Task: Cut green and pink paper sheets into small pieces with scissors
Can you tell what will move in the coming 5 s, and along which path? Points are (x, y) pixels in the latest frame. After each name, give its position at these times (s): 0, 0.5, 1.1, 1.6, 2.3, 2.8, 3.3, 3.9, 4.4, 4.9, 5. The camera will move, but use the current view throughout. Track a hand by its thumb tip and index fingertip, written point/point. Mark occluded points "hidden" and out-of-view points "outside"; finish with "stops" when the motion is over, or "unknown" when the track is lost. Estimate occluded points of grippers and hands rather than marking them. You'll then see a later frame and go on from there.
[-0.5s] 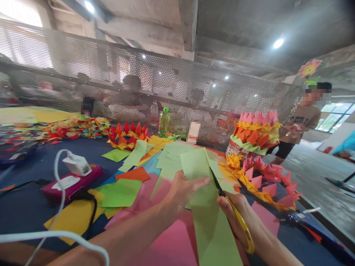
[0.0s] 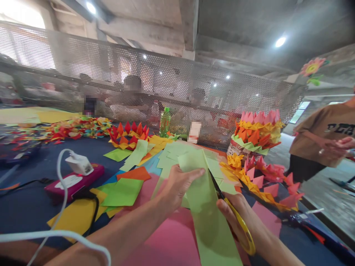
left hand: (207, 170)/(205, 167) (209, 172)/(205, 168) (212, 174)/(208, 172) (211, 174)/(208, 173) (211, 174)/(208, 171) (216, 179)/(212, 175) (215, 178)/(212, 176) (213, 176)/(210, 173) (208, 170)/(205, 169) stops

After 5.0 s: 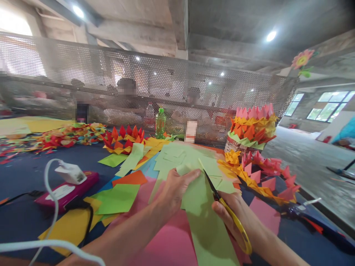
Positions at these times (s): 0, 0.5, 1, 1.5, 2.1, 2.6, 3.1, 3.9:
left hand: (203, 171)/(201, 169) (203, 171)/(202, 170) (204, 172)/(203, 170) (205, 172)/(202, 171) (209, 173)/(205, 172) (210, 174)/(205, 173) (210, 175)/(207, 174) (211, 178)/(209, 176)
right hand: (212, 202)/(215, 213) (211, 202)/(217, 214) (213, 201)/(219, 214) (222, 207)/(214, 212) (213, 199)/(218, 213) (219, 202)/(216, 215) (214, 199)/(216, 211) (214, 203)/(218, 212)

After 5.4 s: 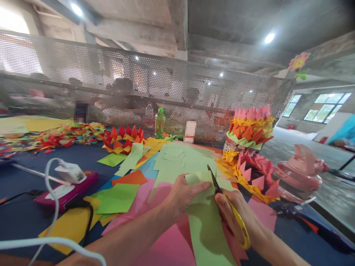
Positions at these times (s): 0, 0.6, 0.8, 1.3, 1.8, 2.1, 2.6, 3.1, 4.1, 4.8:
yellow-handled scissors: (222, 197) (231, 179) (239, 172) (225, 186) (244, 168) (233, 173) (228, 178) (226, 181) hidden (213, 191)
long pale green paper strip: (205, 218) (203, 218) (202, 217) (207, 213) (223, 199) (215, 204) (212, 207) (212, 216) (220, 178) (222, 170)
left hand: (213, 183)/(212, 179) (205, 173)/(202, 174) (205, 173)/(202, 175) (198, 163)/(195, 167) (199, 215)/(201, 212) (162, 151)/(163, 153) (157, 149)/(156, 144) (195, 166)/(190, 172) (178, 161)/(177, 158) (184, 161)/(181, 159)
right hand: (215, 194)/(224, 210) (224, 177)/(227, 174) (229, 174)/(234, 173) (215, 197)/(217, 188) (231, 170)/(233, 168) (222, 177)/(223, 174) (216, 183)/(218, 179) (216, 191)/(216, 183) unknown

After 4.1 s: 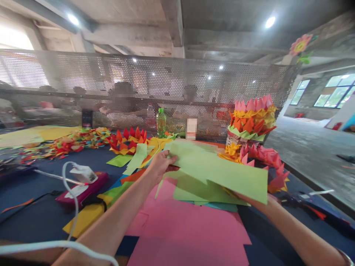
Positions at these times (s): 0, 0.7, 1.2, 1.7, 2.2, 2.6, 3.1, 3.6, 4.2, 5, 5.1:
long pale green paper strip: (222, 171) (223, 163) (224, 162) (225, 162) (225, 161) (226, 159) (242, 160) (247, 161) (246, 161) (240, 166) (239, 166)
small bright green paper rectangle: (118, 192) (118, 192) (118, 192) (118, 192) (118, 192) (118, 192) (118, 192) (118, 192) (127, 202) (184, 165) (184, 165)
left hand: (180, 157)/(179, 154) (186, 157)/(183, 155) (187, 159)/(182, 163) (186, 159)/(183, 163) (189, 162)/(183, 165) (188, 163)/(182, 169) (183, 159)/(180, 167) (152, 184)/(157, 177) (139, 191)/(142, 184) (189, 157)/(182, 153) (189, 157)/(182, 153)

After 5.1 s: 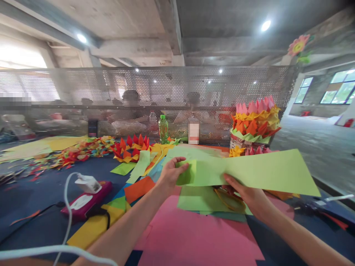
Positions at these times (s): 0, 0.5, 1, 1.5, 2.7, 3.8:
long pale green paper strip: (245, 171) (245, 173) (248, 175) (231, 177) stops
small bright green paper rectangle: (187, 172) (194, 179) (196, 179) (197, 180) (201, 180) (200, 182)
left hand: (192, 163)/(185, 159) (199, 170)/(191, 165) (199, 168)/(197, 170) (200, 169)/(199, 173) (203, 171)/(203, 174) (209, 178)/(211, 176)
right hand: (225, 176)/(226, 182) (222, 178)/(222, 180) (222, 182)/(222, 181) (219, 183)/(221, 192) (216, 185)/(220, 195) (216, 186)/(219, 192)

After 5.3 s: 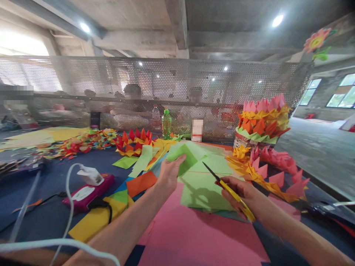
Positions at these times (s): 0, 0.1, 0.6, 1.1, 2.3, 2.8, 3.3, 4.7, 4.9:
yellow-handled scissors: (225, 186) (223, 188) (228, 186) (226, 187) (227, 188) (227, 188) (227, 189) (228, 190) (230, 191)
long pale green paper strip: (194, 151) (194, 151) (196, 151) (200, 153) (205, 156) (207, 157) (210, 159) (215, 162) (216, 162)
small bright green paper rectangle: (185, 158) (185, 158) (187, 159) (192, 165) (195, 168) (196, 169) (196, 169) (202, 173) (202, 173)
left hand: (189, 154)/(185, 153) (188, 155)/(185, 154) (191, 155)/(189, 154) (199, 161)/(197, 160) (200, 163)/(200, 161) (201, 163)/(200, 160) (200, 163)/(201, 161) (206, 168)/(207, 165) (208, 168)/(208, 166)
right hand: (220, 190)/(216, 185) (219, 193)/(215, 187) (229, 189)/(218, 190) (224, 192)/(215, 191) (224, 190)/(219, 197) (221, 189)/(222, 200) (225, 192)/(221, 200) (224, 193)/(223, 202) (225, 195)/(225, 202)

